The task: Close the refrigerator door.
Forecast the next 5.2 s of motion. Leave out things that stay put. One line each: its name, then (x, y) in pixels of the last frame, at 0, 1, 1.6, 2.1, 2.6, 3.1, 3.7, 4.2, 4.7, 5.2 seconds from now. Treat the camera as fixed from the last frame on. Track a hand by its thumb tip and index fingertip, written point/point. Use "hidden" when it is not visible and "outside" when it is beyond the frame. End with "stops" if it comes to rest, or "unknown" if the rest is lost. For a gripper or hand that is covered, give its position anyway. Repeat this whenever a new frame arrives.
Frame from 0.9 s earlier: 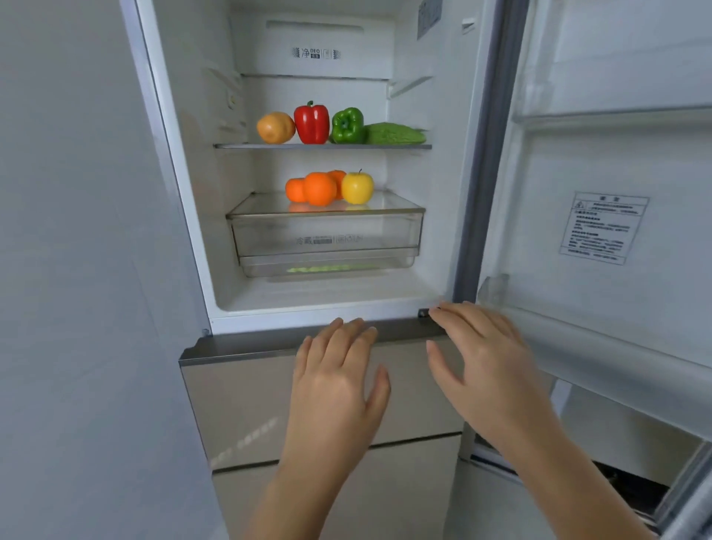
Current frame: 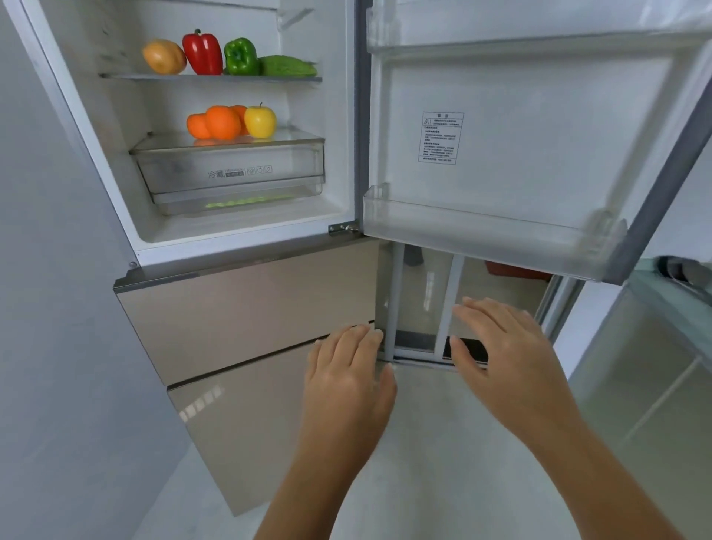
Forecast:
refrigerator door: (523, 134) (523, 134) (521, 130) (491, 149) (424, 137) (315, 149) (273, 124) (240, 128) (237, 131) (239, 138)
left hand: (387, 365)/(376, 336) (634, 259)/(621, 240) (614, 281)/(603, 256) (528, 316)/(513, 285) (388, 344)/(363, 301) (289, 397)/(259, 343) (266, 360)/(265, 315) (207, 282)/(198, 256) (177, 265)/(165, 234) (166, 242)/(159, 221)
right hand: (454, 341)/(459, 311) (661, 260)/(653, 245) (646, 283)/(629, 271) (579, 331)/(556, 299) (466, 381)/(440, 342) (390, 387)/(359, 346) (290, 319)/(281, 277) (247, 256)/(239, 232) (207, 243)/(205, 221) (197, 226)/(199, 210)

